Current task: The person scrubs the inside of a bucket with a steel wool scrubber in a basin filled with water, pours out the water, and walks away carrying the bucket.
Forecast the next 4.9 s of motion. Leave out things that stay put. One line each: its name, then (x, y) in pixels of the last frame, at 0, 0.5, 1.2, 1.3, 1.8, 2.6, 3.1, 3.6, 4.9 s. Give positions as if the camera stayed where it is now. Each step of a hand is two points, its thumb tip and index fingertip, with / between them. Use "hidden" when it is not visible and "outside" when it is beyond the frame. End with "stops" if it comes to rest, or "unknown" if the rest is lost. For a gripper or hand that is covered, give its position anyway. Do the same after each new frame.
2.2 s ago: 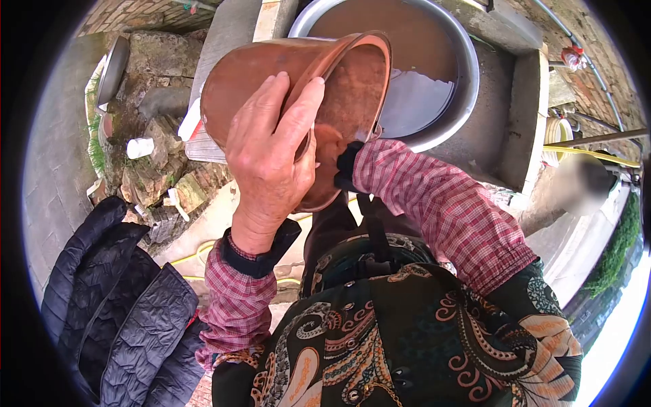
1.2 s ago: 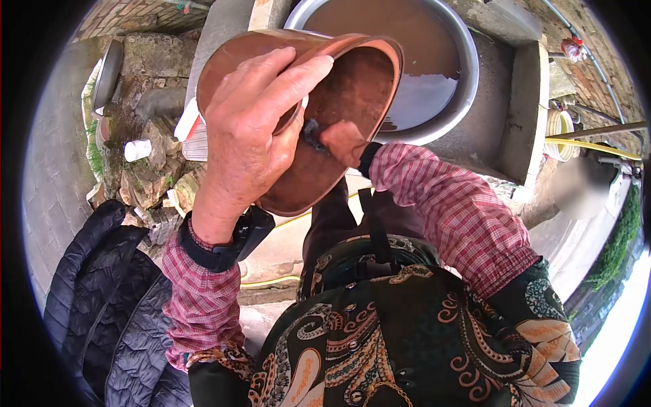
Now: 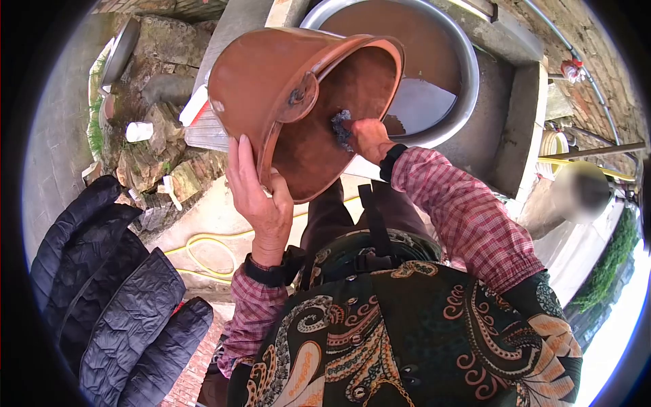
brown plastic bucket: (303, 107) (316, 112) (299, 128) (291, 134) (278, 122) (278, 131) (281, 124) (285, 118) (292, 112)
steel wool scrubber: (343, 129) (317, 135) (281, 143) (297, 118) (302, 109) (322, 126) (333, 121) (349, 113) (356, 137)
left hand: (267, 173)/(243, 140) (268, 143)/(277, 99) (244, 152)/(239, 118) (241, 152)/(235, 117) (239, 139)/(228, 105) (249, 145)/(231, 116) (266, 144)/(243, 113) (270, 143)/(247, 110) (275, 136)/(250, 111)
right hand: (352, 143)/(345, 129) (275, 159)/(273, 151) (286, 148)/(286, 144) (311, 130)/(309, 129) (311, 118)/(311, 117) (333, 141)/(333, 139) (344, 135)/(342, 133) (364, 130)/(356, 124) (365, 146)/(358, 133)

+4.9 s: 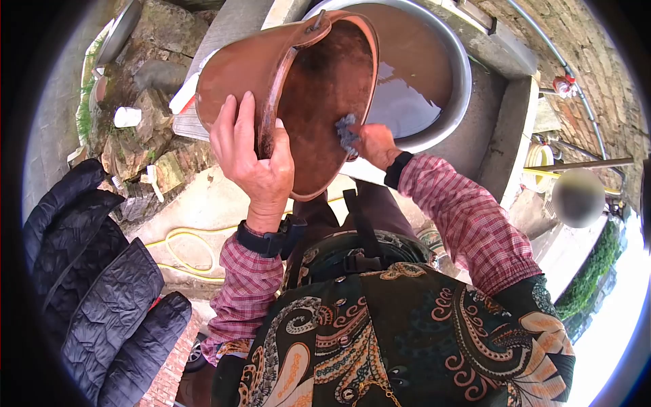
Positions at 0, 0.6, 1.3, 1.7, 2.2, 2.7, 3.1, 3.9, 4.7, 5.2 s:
brown plastic bucket: (293, 100) (304, 82) (310, 62) (315, 58) (318, 51) (313, 50) (311, 62) (295, 100) (303, 98) (301, 104)
steel wool scrubber: (347, 135) (379, 93) (422, 84) (385, 107) (351, 101) (404, 74) (423, 136) (398, 126) (417, 133) (416, 123)
left hand: (272, 124)/(250, 95) (267, 111)/(246, 83) (281, 87)/(259, 56) (309, 75)/(287, 42) (335, 77)/(313, 43) (319, 71)/(300, 35) (267, 34)/(245, 8) (237, 164)/(209, 110) (295, 160)/(253, 112) (268, 188)/(228, 145)
right hand: (355, 145)/(350, 131) (391, 109)/(384, 90) (420, 91)/(425, 81) (386, 111)/(384, 105) (358, 120)/(351, 108) (403, 89)/(407, 74) (421, 146)/(427, 134) (398, 137)/(403, 120) (419, 145)/(424, 129) (421, 133)/(426, 118)

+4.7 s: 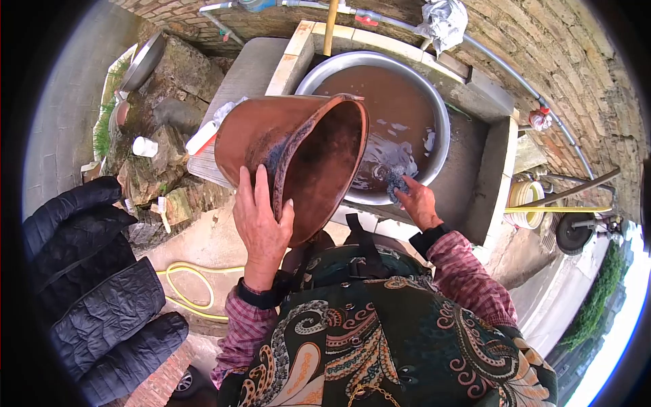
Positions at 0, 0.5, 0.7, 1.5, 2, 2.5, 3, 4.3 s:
brown plastic bucket: (293, 158) (293, 162) (285, 164) (242, 173) (244, 170) (252, 165) (251, 160) (257, 149)
steel wool scrubber: (395, 183) (393, 174) (395, 170) (341, 163) (292, 203) (307, 178) hidden (294, 191)
left hand: (286, 203)/(257, 166) (266, 224)/(238, 188) (230, 200)/(215, 163) (216, 148)/(211, 138) (234, 149)/(223, 131) (251, 157)/(235, 133) (248, 152)/(234, 129) (250, 148)/(236, 125)
right hand: (396, 194)/(401, 179) (397, 183)/(402, 170) (397, 180)/(402, 166) (342, 173)/(339, 155) (301, 206)/(291, 193) (299, 164)/(299, 163) (290, 155)/(293, 154) (297, 177)/(296, 178)

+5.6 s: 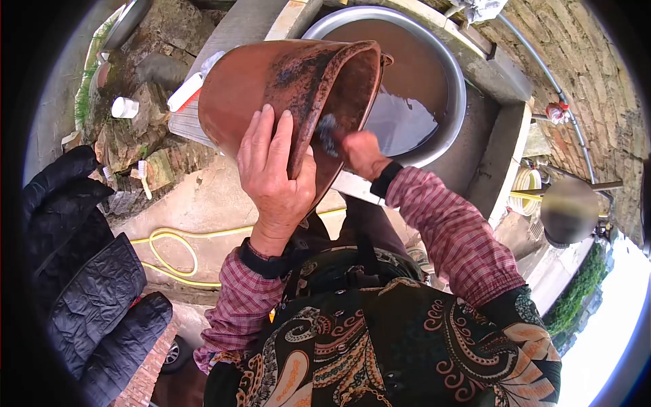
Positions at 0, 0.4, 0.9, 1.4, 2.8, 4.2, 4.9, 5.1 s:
brown plastic bucket: (290, 112) (292, 109) (297, 104) (297, 107) (300, 107) (309, 131) (308, 119) (301, 113)
steel wool scrubber: (329, 134) (331, 154) (340, 158) (336, 151) (343, 143) (319, 175) (342, 135) (340, 148)
left hand: (298, 151)/(288, 113) (299, 150)/(289, 113) (304, 150)/(293, 114) (303, 152)/(293, 117) (304, 153)/(295, 117) (257, 187)/(264, 142) (283, 178)/(291, 135) (271, 171)/(282, 127)
right hand: (344, 138)/(339, 129) (337, 163)/(336, 151) (345, 156)/(346, 146) (346, 150)/(346, 139) (348, 143)/(350, 134) (323, 182)/(326, 170) (348, 153)/(347, 146) (342, 156)/(347, 152)

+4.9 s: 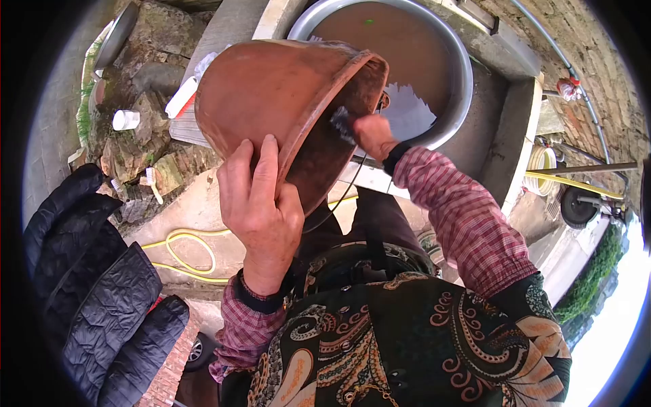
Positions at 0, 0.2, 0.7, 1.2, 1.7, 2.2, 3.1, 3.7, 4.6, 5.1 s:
brown plastic bucket: (290, 117) (282, 112) (280, 122) (284, 131) (290, 139) (274, 106) (311, 32) (326, 41) (299, 55) (312, 62)
steel wool scrubber: (344, 124) (342, 138) (352, 127) (332, 148) (327, 138) (310, 128) (417, 79) (292, 149) (295, 154) (310, 148)
left hand: (271, 182)/(273, 138) (258, 177)/(262, 130) (266, 189)/(251, 150) (241, 204)/(208, 187) (249, 153)/(264, 105) (253, 101)/(257, 54) (298, 44)/(301, 3) (308, 56)/(311, 14) (284, 72)/(282, 28) (285, 74)/(285, 28)
right hand: (351, 142)/(350, 135) (344, 147)/(349, 142) (355, 142)/(358, 128) (330, 161)/(335, 145) (329, 154)/(330, 151) (315, 140)/(316, 137) (411, 88)/(415, 80) (296, 148)/(295, 144) (314, 159)/(307, 148) (328, 154)/(319, 143)

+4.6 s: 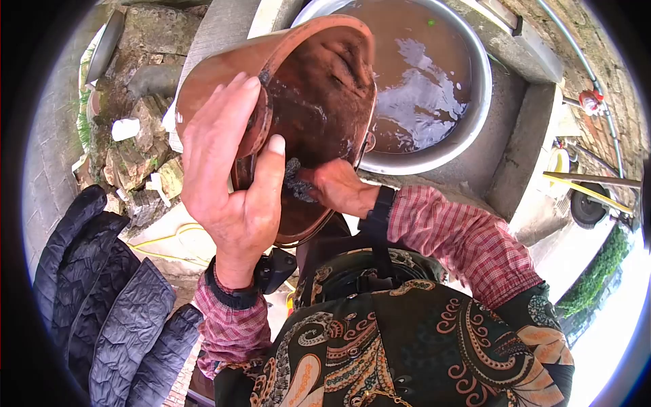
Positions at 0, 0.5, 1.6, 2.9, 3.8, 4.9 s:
brown plastic bucket: (283, 120) (301, 128) (458, 82) (357, 54) (372, 28) (469, 97)
steel wool scrubber: (298, 179) (314, 171) (460, 178) (463, 180) (446, 106) (483, 179)
left hand: (267, 142)/(254, 87) (270, 144)/(257, 87) (481, 91)/(504, 78) (394, 149)/(398, 132) (384, 104)/(387, 94) (410, 86)/(405, 76)
right hand: (318, 184)/(310, 172) (333, 177)/(323, 165) (459, 181)/(457, 175) (460, 184)/(460, 178) (440, 114)/(447, 105) (481, 179)/(480, 180)

